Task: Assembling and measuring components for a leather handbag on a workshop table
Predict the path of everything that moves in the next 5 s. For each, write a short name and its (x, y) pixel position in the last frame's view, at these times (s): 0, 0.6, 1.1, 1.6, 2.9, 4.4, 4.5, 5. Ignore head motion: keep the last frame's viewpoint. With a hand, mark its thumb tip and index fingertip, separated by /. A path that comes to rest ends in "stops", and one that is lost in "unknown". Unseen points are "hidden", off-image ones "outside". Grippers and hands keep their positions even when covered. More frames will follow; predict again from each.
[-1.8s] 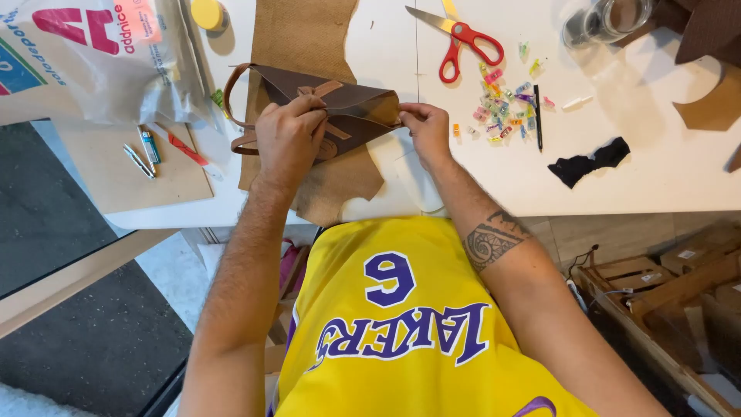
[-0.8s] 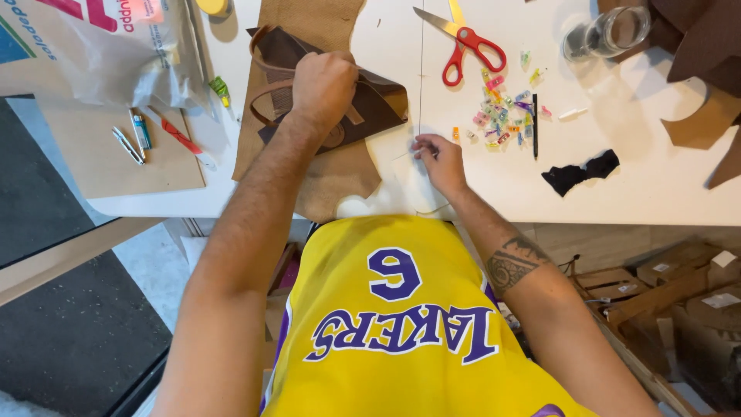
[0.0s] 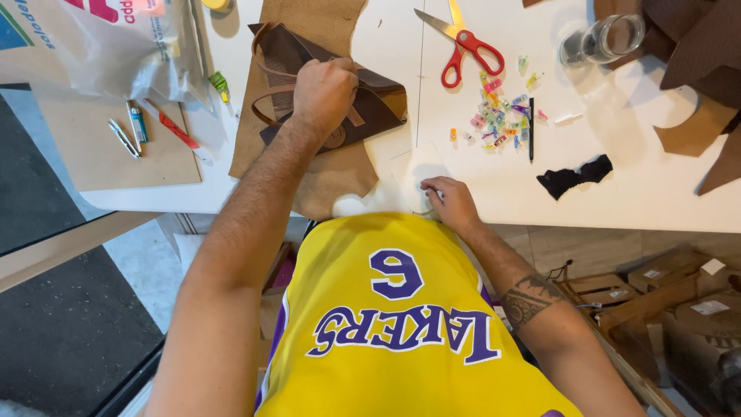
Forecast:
right hand: (429, 191)/(421, 185) (433, 190)/(428, 180) (451, 139)/(456, 133) (405, 129)/(406, 115) (371, 110)/(371, 106) stops

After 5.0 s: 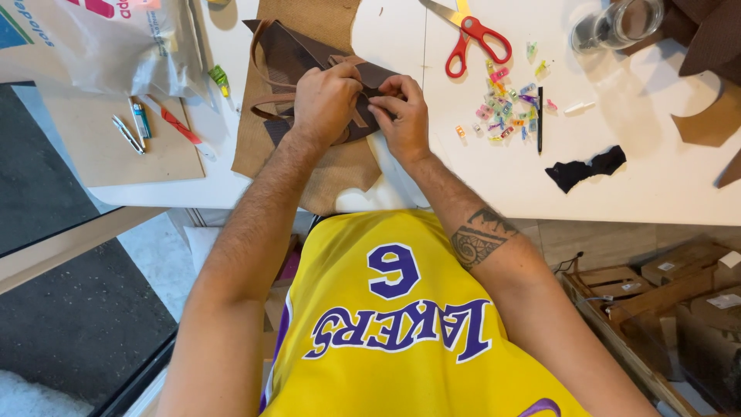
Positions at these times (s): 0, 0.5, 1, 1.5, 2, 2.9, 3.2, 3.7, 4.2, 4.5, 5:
dark brown leather handbag with tan handles: (326, 88) (332, 87) (332, 88) (331, 92) (331, 94) (337, 102) (339, 109) stops
small tan rounded template piece: (422, 182) (422, 182) (422, 182) (422, 182) (422, 182) (422, 182) (422, 182) (422, 182) (422, 182) (422, 182) (433, 201)
left hand: (353, 86)/(360, 90) (351, 81)/(355, 83) (350, 78)/(359, 73) (341, 92)/(361, 66) (350, 106)/(366, 69) (366, 108)/(364, 80) (365, 84)/(373, 68) (344, 62)/(377, 25) (345, 195)/(346, 159) (350, 229)/(356, 215) (352, 242)/(357, 227)
right hand: (370, 104)/(370, 100) (395, 116)/(392, 110) (398, 124)/(396, 119) (399, 136)/(397, 131) (378, 122)/(379, 111) (391, 151)/(389, 150) (401, 169)/(395, 169) (407, 186)/(400, 184) (446, 194)/(445, 183) (424, 213)/(424, 172) (464, 219)/(458, 201)

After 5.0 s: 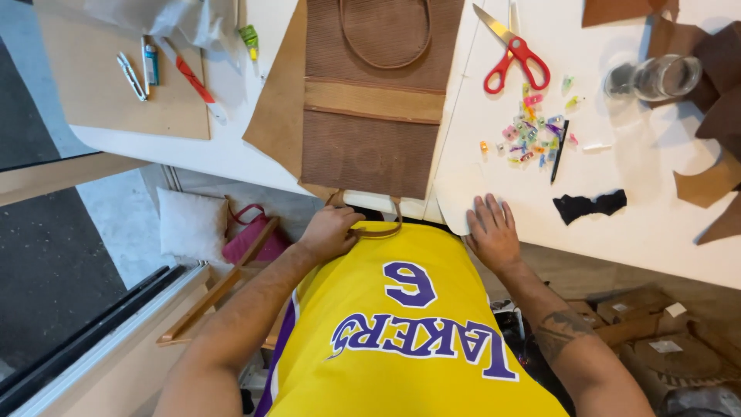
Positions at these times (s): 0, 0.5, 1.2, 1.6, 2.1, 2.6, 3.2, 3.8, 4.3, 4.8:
dark brown leather handbag with tan handles: (373, 101) (376, 97) (381, 85) (375, 74) (396, 79) (402, 43) (423, 57) (419, 97) (405, 113) (398, 115)
small tan rounded template piece: (463, 206) (467, 165) (469, 195) (468, 195) (474, 198) (504, 197) (504, 197) (504, 197) (479, 189) (482, 182)
left hand: (357, 233)/(365, 219) (365, 128)/(353, 115) (364, 98)/(358, 77) (388, 81)/(392, 70) (334, 53)/(362, 0) outside outside (344, 99)/(360, 51) (357, 139)/(363, 98) (353, 140)/(356, 98)
right hand: (467, 230)/(466, 212) (504, 184)/(504, 178) (493, 217)/(494, 211) (492, 220)/(492, 215) (501, 215)/(507, 209) (482, 47)/(427, 19) (483, 67)/(448, 41) (487, 79)/(448, 64) (465, 208)/(492, 173) (473, 210)/(506, 177)

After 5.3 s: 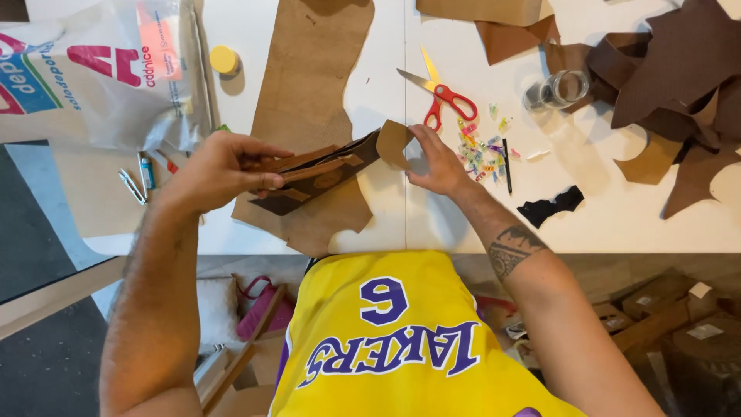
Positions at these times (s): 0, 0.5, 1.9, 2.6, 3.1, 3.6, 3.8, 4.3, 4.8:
dark brown leather handbag with tan handles: (318, 174) (327, 156) (354, 125) (332, 130) (332, 130) (328, 115) (326, 110) (333, 109) (273, 184)
small tan rounded template piece: (395, 145) (410, 154) (404, 105) (426, 133) (416, 217) (410, 212) (410, 214) (407, 224) (407, 224)
left hand: (284, 187)/(289, 154) (304, 167)/(316, 127) (331, 119)/(331, 105) (328, 143)/(320, 110) (304, 107)/(304, 86) unknown
right hand: (408, 174)/(410, 126) (410, 192)/(434, 147) (410, 136)/(415, 116) (431, 158)/(434, 167) (439, 220)/(443, 212) (436, 225)/(441, 212) (434, 227)/(440, 215) (406, 141)/(423, 124) (348, 202)/(337, 184)

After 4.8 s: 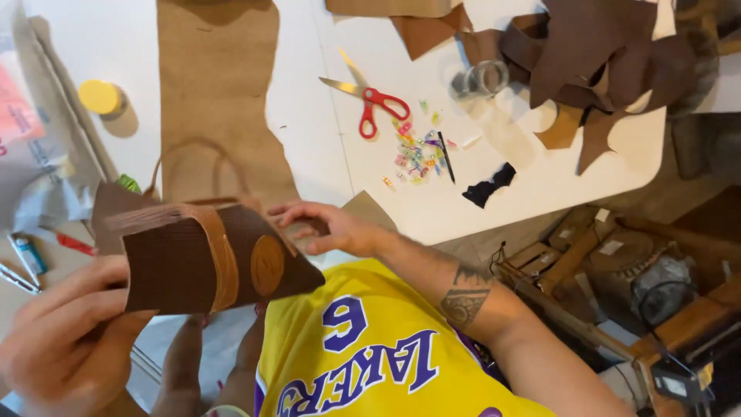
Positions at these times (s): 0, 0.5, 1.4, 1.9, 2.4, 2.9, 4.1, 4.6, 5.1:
dark brown leather handbag with tan handles: (214, 255) (251, 175) (273, 188) (267, 184) (274, 188) stops
large tan leather sheet: (223, 116) (223, 116) (230, 81) (232, 109) stops
steel ruler: hidden hidden outside outside (171, 33) (176, 55) (234, 27) (326, 23) (304, 131)
left hand: (166, 290)/(149, 297) (318, 192)/(312, 156) (196, 87)/(144, 54) (257, 160)/(241, 140) (252, 194)/(217, 164) (252, 193)/(217, 162) (262, 189)/(224, 157) (268, 191)/(233, 163) (267, 193)/(232, 166)
right hand: (306, 244)/(286, 224) (348, 182)/(356, 177) (372, 211)/(379, 202) (280, 133)/(274, 127) outside outside outside/(334, 7) (390, 52)/(391, 52) (392, 146)/(392, 164)

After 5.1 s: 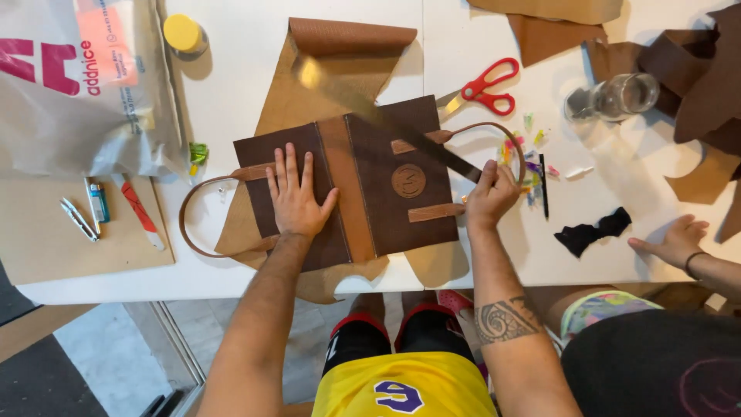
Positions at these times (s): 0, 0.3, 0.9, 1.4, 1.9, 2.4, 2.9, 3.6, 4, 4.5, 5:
steel ruler: (394, 125) (369, 194) (384, 269) (368, 259) (360, 256) (364, 253) (367, 253) (365, 253) (364, 254) (369, 258) (369, 262)
left hand: (337, 188)/(308, 152) (337, 189)/(309, 151) (285, 256)/(285, 246) (286, 284)/(272, 276) (288, 279)/(274, 272) (292, 279)/(271, 269) (290, 278)/(273, 270) (287, 279)/(267, 273) (281, 278)/(271, 274) (284, 278)/(277, 274) (284, 286)/(275, 281)
right hand: (492, 159)/(484, 182) (467, 168)/(474, 194) (474, 224)/(487, 250) (457, 220)/(472, 243) (434, 224)/(448, 228) (457, 237)/(456, 225) (461, 237)/(469, 224) (455, 238)/(467, 223) (456, 239)/(468, 225) (458, 239)/(463, 227) (452, 247)/(462, 234)

